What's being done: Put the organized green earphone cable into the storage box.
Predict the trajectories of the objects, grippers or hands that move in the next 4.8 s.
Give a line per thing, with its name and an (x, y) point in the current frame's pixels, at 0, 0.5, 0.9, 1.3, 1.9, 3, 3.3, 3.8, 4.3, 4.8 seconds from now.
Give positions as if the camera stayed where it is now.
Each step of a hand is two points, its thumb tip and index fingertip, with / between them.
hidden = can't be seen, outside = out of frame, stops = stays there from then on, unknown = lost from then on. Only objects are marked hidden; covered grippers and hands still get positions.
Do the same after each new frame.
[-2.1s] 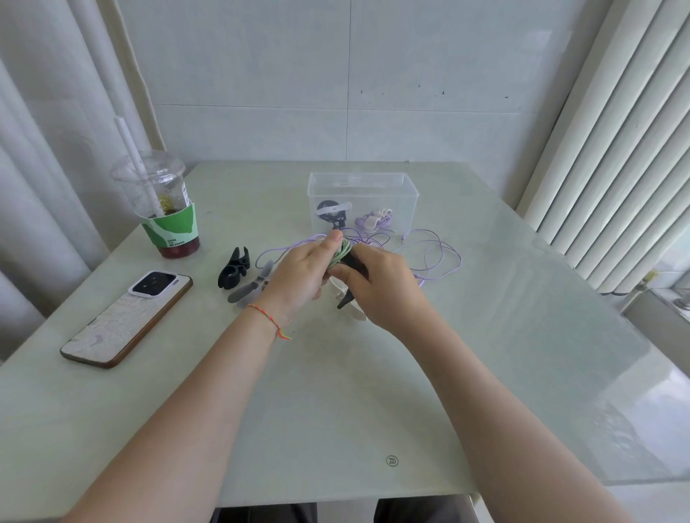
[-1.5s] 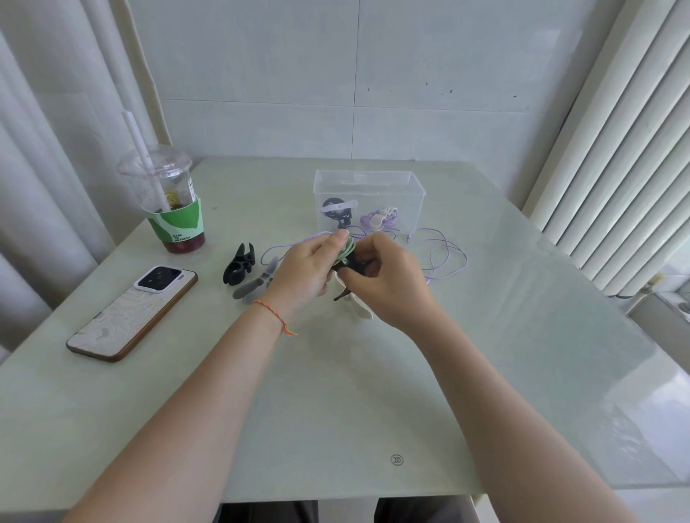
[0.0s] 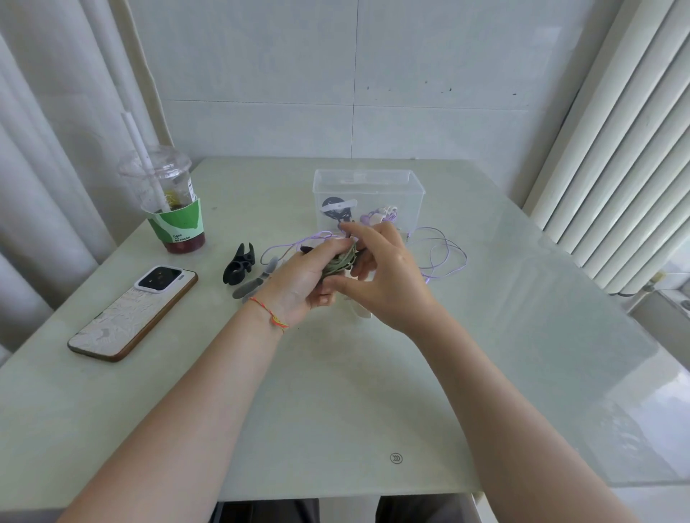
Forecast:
green earphone cable with black clip: (340, 260) (337, 244) (359, 255) (359, 254) (356, 251) (387, 152) (384, 146) (379, 188) stops
light purple earphone cable: (434, 252) (434, 252) (434, 252) (434, 252) (434, 252) (434, 252) (434, 252) (434, 252) (434, 252) (342, 178)
left hand: (351, 240)/(354, 254) (352, 248)/(354, 243) (361, 275)/(359, 244) (344, 258)/(350, 239) (342, 251)/(345, 242) (319, 180)/(319, 176) (344, 176)/(336, 168) (329, 185)/(329, 176) (344, 233)/(342, 228) (344, 204)/(338, 205)
right hand: (325, 279)/(342, 222) (358, 249)/(369, 213) (373, 243)/(369, 251) (371, 246)/(368, 234) (374, 244)/(366, 237) (401, 169)/(402, 157) (399, 163)/(398, 155) (405, 165)/(384, 175) (373, 214)/(354, 220) (356, 203)/(356, 208)

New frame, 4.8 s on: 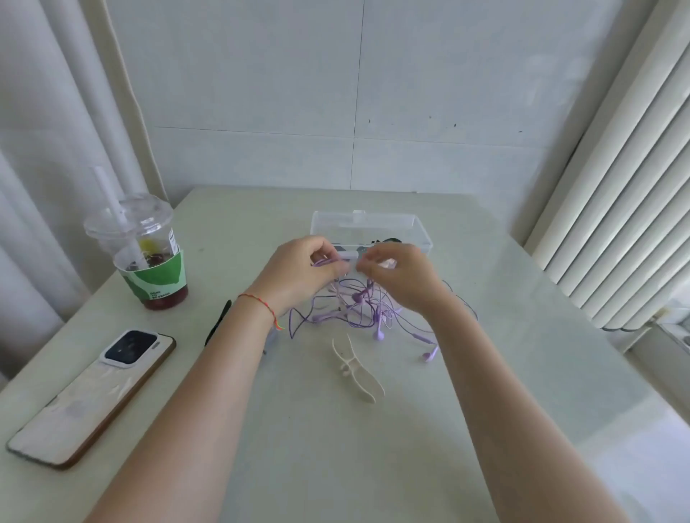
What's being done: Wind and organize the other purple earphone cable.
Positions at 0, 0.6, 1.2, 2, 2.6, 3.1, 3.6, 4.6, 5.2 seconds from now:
light purple earphone cable: (350, 293) (378, 216) (376, 284) (380, 264) (376, 271) (376, 269) (379, 283) (372, 276) (369, 275)
left hand: (344, 263)/(338, 265) (254, 238)/(264, 231) (369, 255)/(372, 246) (359, 248)/(366, 242) (384, 266)/(372, 262) (360, 280)/(357, 274) (377, 272)/(380, 251) (365, 246)/(360, 275) (354, 256)/(354, 272)
right hand: (358, 262)/(358, 266) (455, 224)/(441, 225) (367, 249)/(364, 257) (385, 244)/(381, 244) (378, 253)/(374, 247) (397, 238)/(388, 229) (384, 257)/(365, 241) (372, 255)/(365, 258) (366, 259)/(369, 260)

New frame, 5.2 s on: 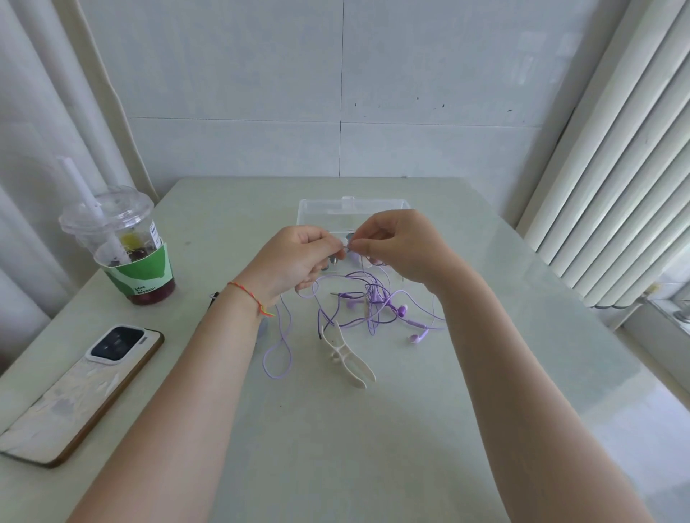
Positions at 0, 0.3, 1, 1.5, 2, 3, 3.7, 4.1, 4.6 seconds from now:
light purple earphone cable: (356, 261) (359, 259) (363, 226) (350, 248) (355, 223) (357, 240) (378, 247) (365, 217) (342, 232)
left hand: (340, 242)/(340, 259) (351, 240)/(351, 247) (325, 220)/(327, 238) (333, 225)/(335, 242) (334, 222)/(335, 219) (343, 271)/(335, 274) (350, 237)/(355, 256) (313, 235)/(322, 251) (330, 229)/(333, 251)
right hand: (352, 245)/(356, 247) (353, 232)/(359, 244) (399, 213)/(389, 217) (350, 235)/(348, 240) (364, 214)/(363, 216) (364, 211)/(350, 193) (370, 207)/(371, 213) (412, 206)/(396, 207) (352, 242)/(350, 248)

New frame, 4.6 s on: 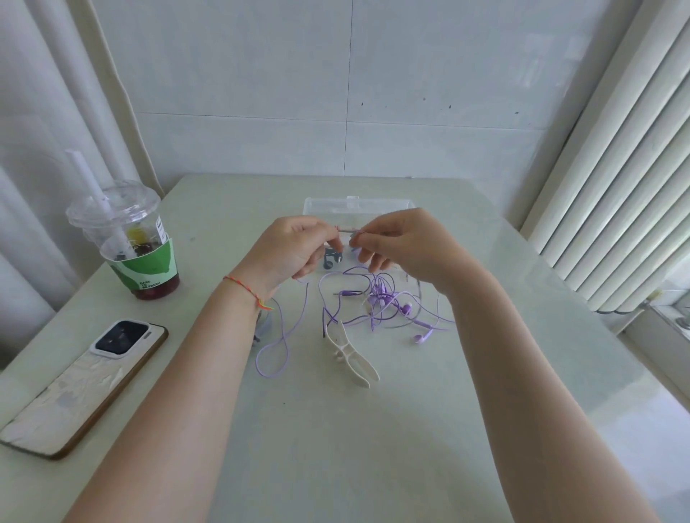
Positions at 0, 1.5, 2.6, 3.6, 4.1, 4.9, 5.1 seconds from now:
light purple earphone cable: (348, 231) (350, 266) (344, 202) (355, 205) (354, 210) (351, 241) (353, 240)
left hand: (337, 227)/(339, 250) (358, 248)/(346, 262) (249, 210)/(257, 212) (288, 210)/(292, 216) (288, 211)/(291, 217) (347, 230)/(346, 237) (348, 230)/(348, 237)
right hand: (358, 241)/(356, 248) (357, 258)/(363, 252) (409, 196)/(401, 218) (414, 191)/(393, 213) (402, 193)/(388, 224) (359, 236)/(357, 234) (361, 237)/(361, 239)

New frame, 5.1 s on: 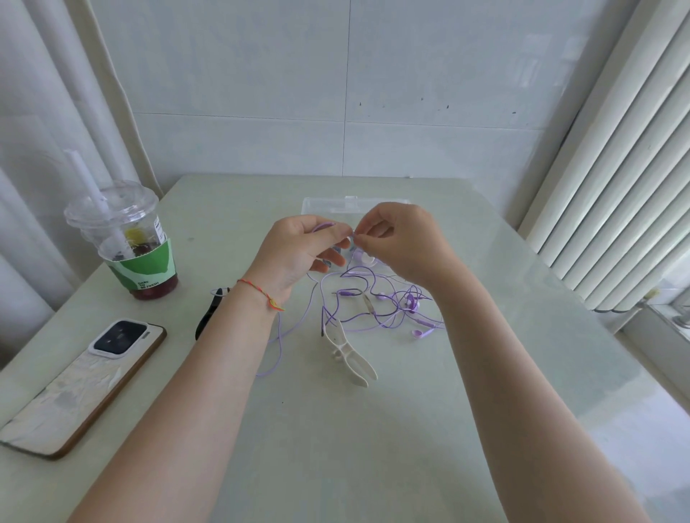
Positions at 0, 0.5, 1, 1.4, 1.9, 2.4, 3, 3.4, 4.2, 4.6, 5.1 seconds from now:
light purple earphone cable: (351, 239) (355, 256) (360, 250) (357, 234) (349, 217) (357, 228) (349, 250) (370, 227) (369, 238) (348, 255) (358, 247)
left hand: (346, 229)/(346, 237) (356, 252)/(348, 259) (359, 246)/(351, 248) (346, 235)/(341, 241) (311, 209)/(322, 220) (307, 222)/(316, 229) (346, 239)/(343, 252) (315, 235)/(322, 243) (317, 229)/(310, 244) (360, 243)/(341, 268) (356, 257)/(360, 273)
right hand: (359, 236)/(359, 238) (369, 245)/(368, 241) (373, 246)/(376, 239) (380, 241)/(380, 235) (380, 231)/(381, 235) (408, 223)/(403, 242) (348, 254)/(357, 250) (435, 212)/(432, 216) (430, 233)/(425, 242) (347, 245)/(344, 271) (364, 219)/(345, 219)

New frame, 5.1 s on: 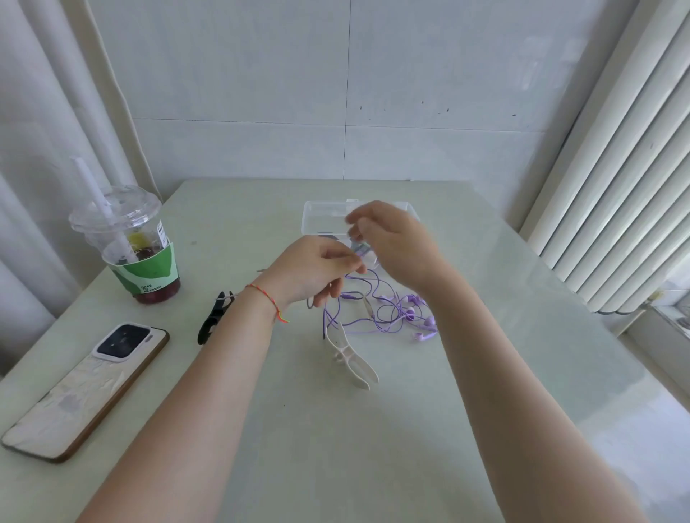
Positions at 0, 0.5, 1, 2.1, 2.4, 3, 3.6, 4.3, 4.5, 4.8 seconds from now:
light purple earphone cable: (359, 250) (380, 236) (340, 265) (356, 232) (362, 221) (343, 235) (325, 234) (357, 250) (360, 253) (357, 259)
left hand: (357, 260)/(361, 276) (342, 251)/(345, 266) (353, 256)/(346, 274) (348, 227)/(343, 254) (350, 232)/(361, 242) (339, 216)/(348, 203) (325, 222)/(332, 211) (355, 244)/(373, 243) (359, 247)/(376, 248) (367, 245)/(384, 260)
right hand: (365, 223)/(346, 223) (416, 218)/(415, 225) (339, 239)/(330, 242) (374, 227)/(367, 232) (399, 214)/(389, 218) (357, 253)/(350, 265) (344, 253)/(344, 272) (360, 232)/(369, 242) (369, 233)/(368, 239) (373, 231)/(369, 233)

